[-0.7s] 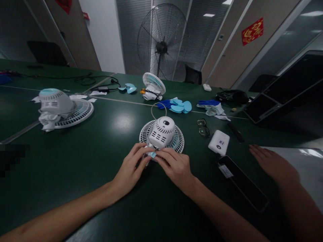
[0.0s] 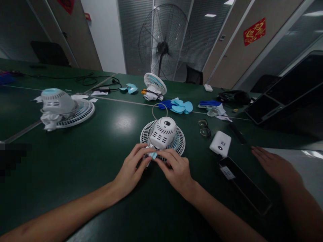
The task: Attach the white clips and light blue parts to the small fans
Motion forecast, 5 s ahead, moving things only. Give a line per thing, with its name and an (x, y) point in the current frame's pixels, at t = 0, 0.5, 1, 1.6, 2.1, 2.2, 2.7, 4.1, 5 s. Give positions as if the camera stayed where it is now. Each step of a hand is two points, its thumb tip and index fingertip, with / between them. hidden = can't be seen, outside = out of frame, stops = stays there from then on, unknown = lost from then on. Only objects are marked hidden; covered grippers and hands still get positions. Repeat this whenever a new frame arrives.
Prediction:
right hand: (158, 159)/(156, 155) (158, 161)/(157, 155) (158, 156)/(157, 161) (158, 155)/(156, 161) (158, 154)/(156, 162) (159, 155)/(156, 162) (158, 155)/(157, 161) (158, 158)/(156, 157) (158, 160)/(157, 155)

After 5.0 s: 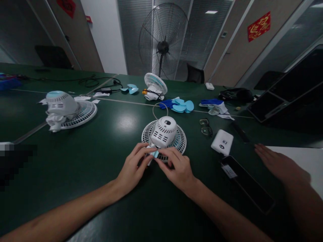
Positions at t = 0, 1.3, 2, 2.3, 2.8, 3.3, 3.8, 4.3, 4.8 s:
right hand: (158, 158)/(158, 153) (160, 157)/(157, 157) (158, 153)/(157, 162) (159, 159)/(157, 154) (158, 159)/(156, 154) (158, 151)/(155, 160) (158, 153)/(154, 162) (156, 156)/(157, 160) (157, 157)/(158, 158)

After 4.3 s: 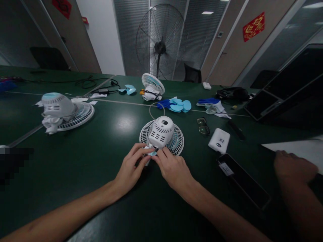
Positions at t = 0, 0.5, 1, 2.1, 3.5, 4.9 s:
small white fan with open-topped motor housing: (161, 135) (161, 135) (162, 135) (161, 135) (162, 135) (117, 102)
small light blue knob: (153, 154) (153, 153) (153, 154) (153, 155) (154, 154) (112, 108)
left hand: (148, 157)/(155, 151) (148, 157)/(155, 150) (148, 157)/(155, 151) (148, 157)/(154, 151) (148, 157)/(155, 151) (112, 110)/(106, 105)
right hand: (154, 156)/(155, 160) (155, 157)/(156, 158) (154, 153)/(153, 162) (156, 150)/(152, 166) (153, 156)/(155, 160) (150, 170)/(153, 181)

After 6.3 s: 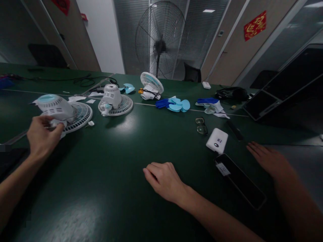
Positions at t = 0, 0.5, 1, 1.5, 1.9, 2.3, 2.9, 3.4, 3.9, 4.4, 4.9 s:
small white fan with light blue cap: (63, 114) (90, 132) (141, 139) (163, 136) stops
white plastic clip bracket: hidden (81, 174) (110, 173) (143, 172) (137, 180) (138, 182) (146, 159) (144, 153) (139, 148) (147, 151) (149, 152)
small white screw knob: (91, 124) (113, 145) (125, 150) (138, 157) (150, 162) (151, 160) (171, 149) (158, 151) (157, 154) (160, 152) (162, 149)
left hand: (64, 125)/(51, 119) (89, 150)/(78, 144) (140, 159)/(137, 154) (149, 148)/(155, 143) (134, 184)/(146, 177) (137, 188)/(146, 175) (147, 154)/(148, 148) (147, 151)/(142, 149) (139, 139)/(141, 146) (149, 157)/(148, 145) (149, 159)/(150, 147)
right hand: (145, 170)/(149, 179) (145, 171)/(148, 177) (141, 182)/(141, 178) (154, 165)/(148, 159) (151, 166)/(147, 157) (153, 165)/(150, 158) (171, 153)/(172, 147) (160, 155)/(160, 149) (157, 157)/(156, 151) (160, 155)/(160, 150) (161, 154)/(159, 148)

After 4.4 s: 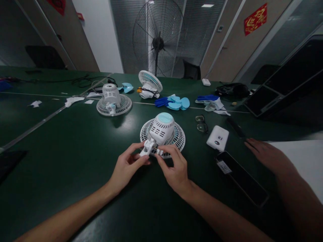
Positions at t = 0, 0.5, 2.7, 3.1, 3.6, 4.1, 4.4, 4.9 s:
white plastic clip bracket: (146, 151) (148, 151) (148, 153) (151, 152) (152, 157) (149, 156) stops
right hand: (159, 155)/(159, 149) (161, 154)/(158, 148) (159, 155)/(156, 148) (159, 155)/(157, 153) (159, 154)/(158, 154) (160, 157)/(153, 152) stops

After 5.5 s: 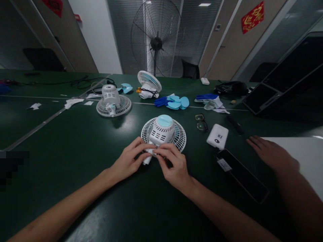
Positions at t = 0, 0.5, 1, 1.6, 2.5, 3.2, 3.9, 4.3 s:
white plastic clip bracket: (148, 157) (148, 156) (148, 157) (148, 157) (148, 156) (146, 153) (147, 150) (148, 150)
right hand: (159, 155)/(153, 151) (156, 155)/(155, 152) (157, 154)/(157, 156) (159, 156)/(154, 154) (154, 158)/(154, 152) (157, 155)/(157, 157) (158, 155)/(156, 151) (156, 155)/(156, 156)

